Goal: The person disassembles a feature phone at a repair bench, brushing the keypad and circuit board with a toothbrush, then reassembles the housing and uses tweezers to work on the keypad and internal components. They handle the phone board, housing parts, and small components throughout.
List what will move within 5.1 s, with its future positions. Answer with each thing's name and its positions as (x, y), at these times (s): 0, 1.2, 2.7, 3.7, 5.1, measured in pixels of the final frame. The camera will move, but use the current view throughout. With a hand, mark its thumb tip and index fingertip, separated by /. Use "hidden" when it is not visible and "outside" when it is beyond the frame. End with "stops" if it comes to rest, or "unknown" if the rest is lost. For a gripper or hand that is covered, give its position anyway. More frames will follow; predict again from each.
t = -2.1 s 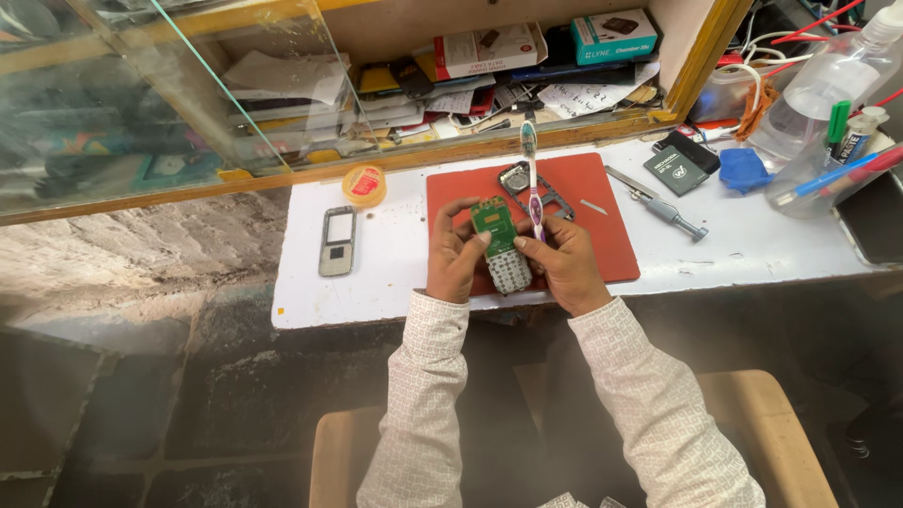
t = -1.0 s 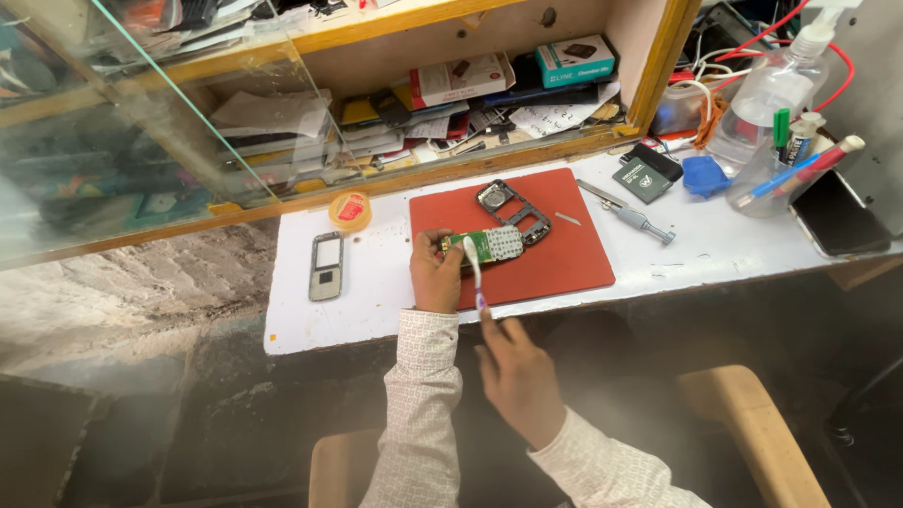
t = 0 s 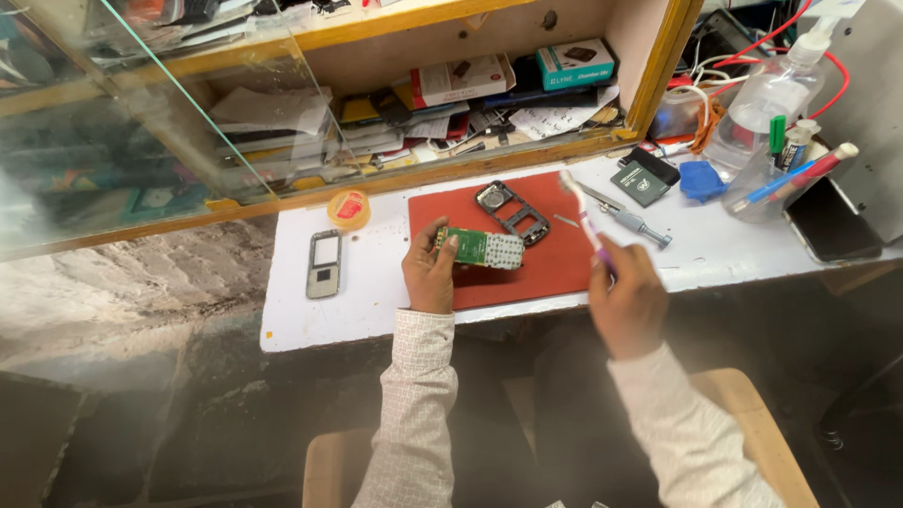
purple and white toothbrush: (593, 233) (561, 202) (556, 211) stops
small thin metal blade: (566, 220) hidden (557, 213) (572, 218) (497, 242)
right hand: (599, 263)/(601, 236) (556, 223)/(559, 219) (549, 220)/(561, 221) (566, 224)/(557, 211) (500, 250)/(497, 237)

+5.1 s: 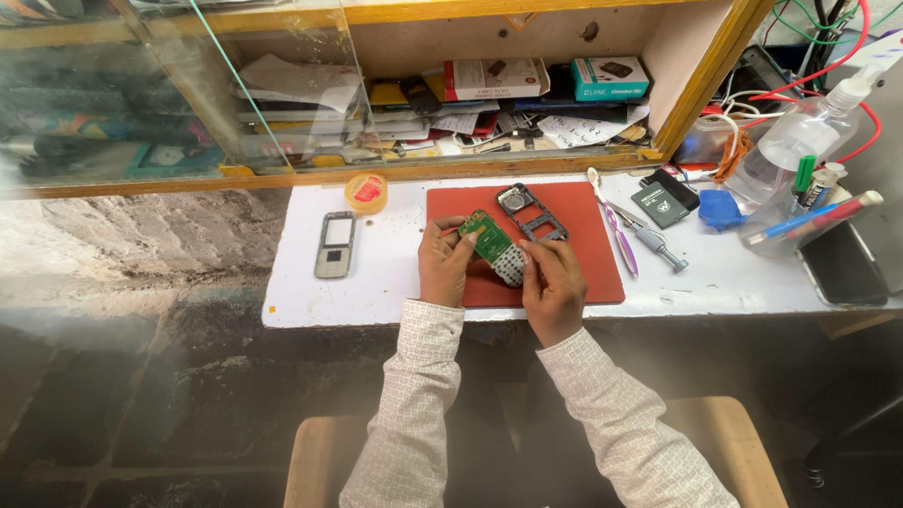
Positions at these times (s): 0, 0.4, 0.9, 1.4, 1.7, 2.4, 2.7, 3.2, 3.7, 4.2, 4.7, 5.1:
small thin metal blade: (519, 248) hidden hidden hidden hidden hidden hidden hidden hidden hidden (631, 231) (718, 250)
right hand: (525, 256)/(525, 243) (520, 263)/(519, 252) (520, 261)/(519, 252) (524, 261)/(524, 253) (522, 261)/(522, 252) (520, 263)/(520, 254) (519, 264)/(518, 254) (519, 265)/(517, 255) (518, 266)/(516, 257) (515, 267)/(514, 257) (638, 240)/(640, 233) (720, 261)/(727, 262)

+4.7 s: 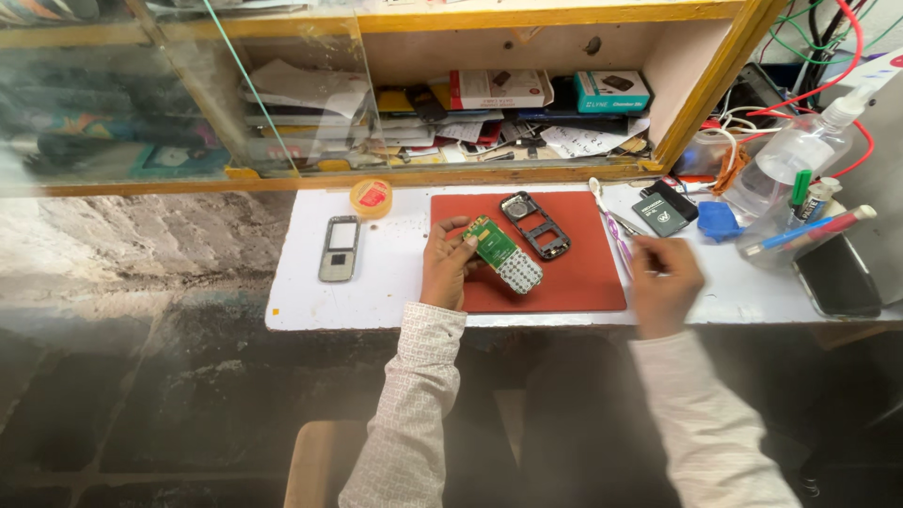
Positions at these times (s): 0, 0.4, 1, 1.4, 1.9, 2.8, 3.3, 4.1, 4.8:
green phone circuit board with keypad: (502, 255) (499, 262) (500, 254) (522, 269) (600, 293) (656, 287) (666, 296) (651, 313) (647, 316)
black phone housing frame: (535, 226) (535, 226) (535, 226) (535, 226) (535, 226) (553, 224) (546, 247) (558, 249) (558, 249)
small thin metal blade: (629, 237) (713, 258) (714, 261) (721, 263) stops
left hand: (473, 237)/(465, 220) (475, 237)/(480, 226) (496, 260)/(478, 219) (516, 270)/(494, 234) (597, 298)/(581, 266) (526, 239)/(527, 186) (517, 267)/(511, 226) (624, 298)/(619, 294) (611, 296)/(604, 295)
right hand: (636, 246)/(639, 239) (715, 269)/(722, 269) (723, 265)/(732, 264) (647, 282)/(658, 265) (597, 313)/(606, 289) (694, 277)/(651, 251) (699, 278)/(652, 265) (678, 294)/(635, 280) (676, 297)/(627, 286)

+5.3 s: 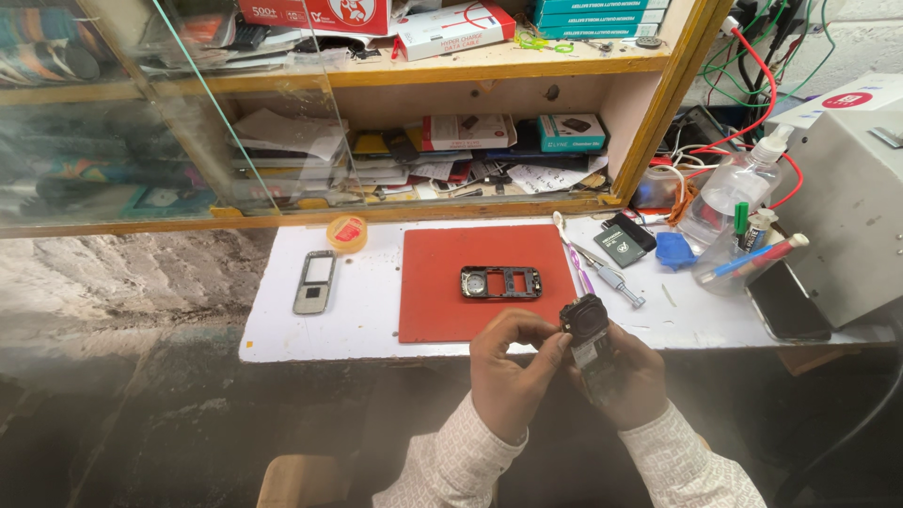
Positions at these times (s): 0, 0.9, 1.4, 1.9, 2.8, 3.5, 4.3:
green phone circuit board with keypad: (591, 349) (593, 349) (584, 346) (578, 350) (598, 347) (589, 342) (520, 380)
left hand: (564, 338)/(556, 334) (560, 330)/(562, 330) (550, 333)/(555, 321) (540, 340)/(540, 335) (530, 337)/(533, 324) (576, 334)/(578, 291) (538, 328)/(550, 303)
right hand: (620, 328)/(581, 317) (621, 328)/(585, 319) (615, 337)/(577, 312) (619, 364)/(570, 351) (623, 324)/(581, 321) (601, 335)/(578, 333) (597, 343)/(588, 321)

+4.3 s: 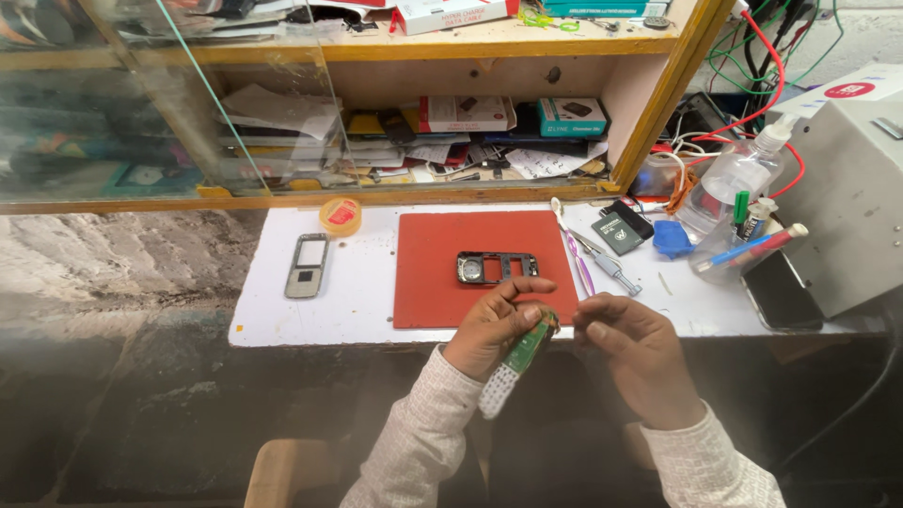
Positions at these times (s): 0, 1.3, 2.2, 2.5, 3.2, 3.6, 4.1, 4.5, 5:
green phone circuit board with keypad: (516, 364) (530, 321) (522, 331) (522, 331) (524, 335) stops
left hand: (536, 312)/(548, 287) (497, 327)/(530, 309) (520, 322)/(541, 321) (521, 321)/(542, 321) (526, 326)/(537, 321) (531, 333)/(527, 308) (537, 339)/(526, 304) stops
right hand: (595, 328)/(586, 306) (576, 337)/(589, 305) (566, 367)/(569, 352) (566, 363)/(570, 351) (573, 365)/(577, 355) (583, 363)/(591, 355) (595, 369)/(590, 357) stops

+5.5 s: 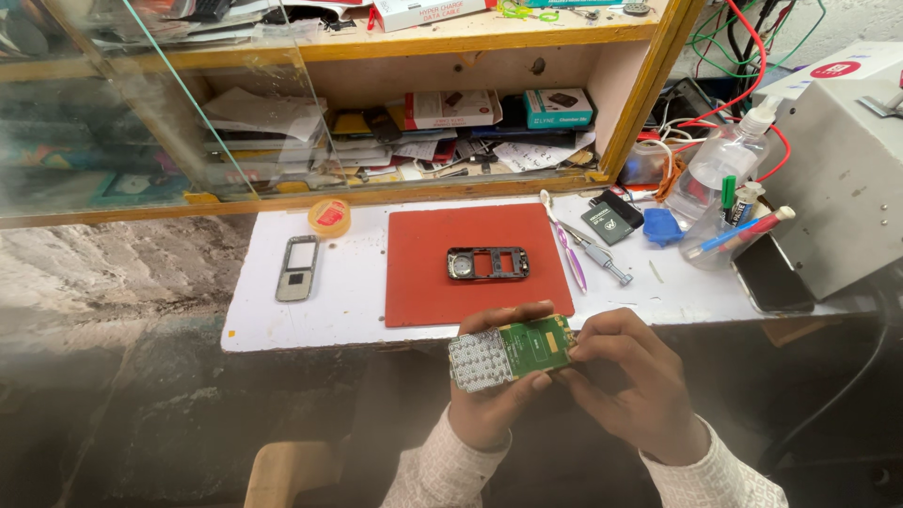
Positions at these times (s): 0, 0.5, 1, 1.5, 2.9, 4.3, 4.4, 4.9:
green phone circuit board with keypad: (511, 353) (500, 326) (505, 329) (500, 327) (553, 351) stops
left hand: (545, 378)/(510, 311) (510, 325)/(500, 309) (523, 336)/(511, 317) (516, 333)/(506, 311) (542, 344)/(558, 333) (533, 341)/(546, 328) (537, 342)/(542, 331) (542, 352)/(550, 337)
right hand: (562, 371)/(581, 349) (558, 351)/(574, 327) (574, 341)/(579, 325) (608, 324)/(595, 309) (568, 368)/(563, 354) stops

